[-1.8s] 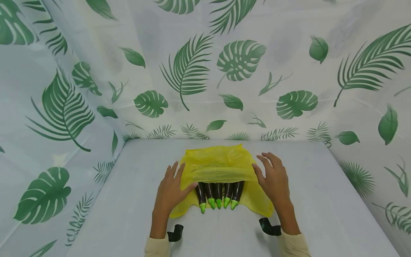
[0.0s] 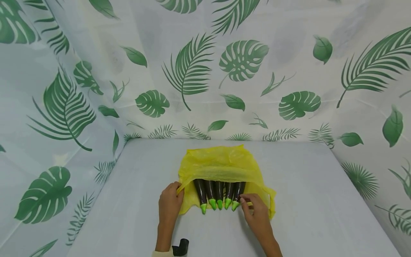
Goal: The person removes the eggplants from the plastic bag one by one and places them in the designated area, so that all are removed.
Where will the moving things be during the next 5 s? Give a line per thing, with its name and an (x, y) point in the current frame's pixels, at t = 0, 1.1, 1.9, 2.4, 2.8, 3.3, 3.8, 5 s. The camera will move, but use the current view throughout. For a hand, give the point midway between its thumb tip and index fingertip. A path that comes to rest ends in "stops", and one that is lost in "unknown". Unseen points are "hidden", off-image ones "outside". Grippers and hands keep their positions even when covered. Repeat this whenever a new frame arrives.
right hand: (247, 198) (250, 188) (248, 184) (246, 186) (247, 188) (250, 185) (251, 187) (250, 194)

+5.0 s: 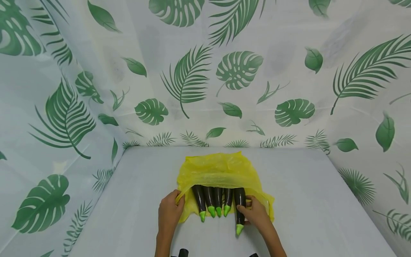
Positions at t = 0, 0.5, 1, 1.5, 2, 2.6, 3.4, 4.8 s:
dark purple eggplant with green stem: (240, 201) (240, 205) (235, 210) (232, 214) (236, 205) (245, 194) (268, 182) (282, 196)
right hand: (248, 201) (247, 204) (243, 210) (239, 210) (242, 200) (253, 190) (277, 179) (290, 194)

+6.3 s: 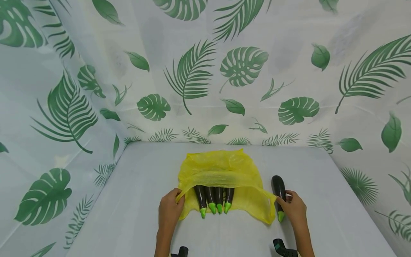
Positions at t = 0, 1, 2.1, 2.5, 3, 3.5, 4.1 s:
right hand: (288, 194) (288, 192) (292, 190) (295, 186) (299, 180) (271, 186) (241, 207)

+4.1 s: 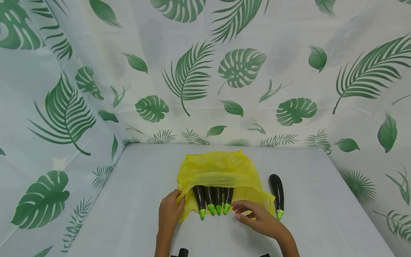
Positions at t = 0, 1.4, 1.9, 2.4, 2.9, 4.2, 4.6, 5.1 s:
right hand: (240, 208) (240, 201) (238, 198) stops

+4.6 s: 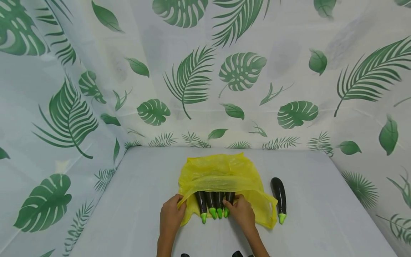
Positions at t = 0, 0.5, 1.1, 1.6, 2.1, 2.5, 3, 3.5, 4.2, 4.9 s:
dark purple eggplant with green stem: (231, 197) (232, 197) (234, 198) (234, 199) (236, 200) (236, 204) (233, 208) (230, 211) (227, 214) (235, 198)
right hand: (236, 199) (238, 199) (241, 201) (241, 205) (242, 210) (243, 214) (242, 219) (241, 221) (239, 223) (244, 208)

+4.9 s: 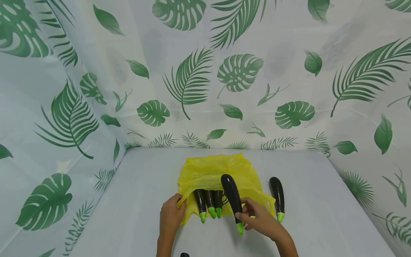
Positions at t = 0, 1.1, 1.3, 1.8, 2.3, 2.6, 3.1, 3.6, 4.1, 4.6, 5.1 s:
dark purple eggplant with green stem: (233, 197) (266, 180) (271, 178) (281, 179) (289, 185) (289, 189) (292, 192) (289, 193) stops
right hand: (243, 207) (272, 189) (275, 189) (285, 188) (294, 193) (295, 197) (298, 201) (297, 202) stops

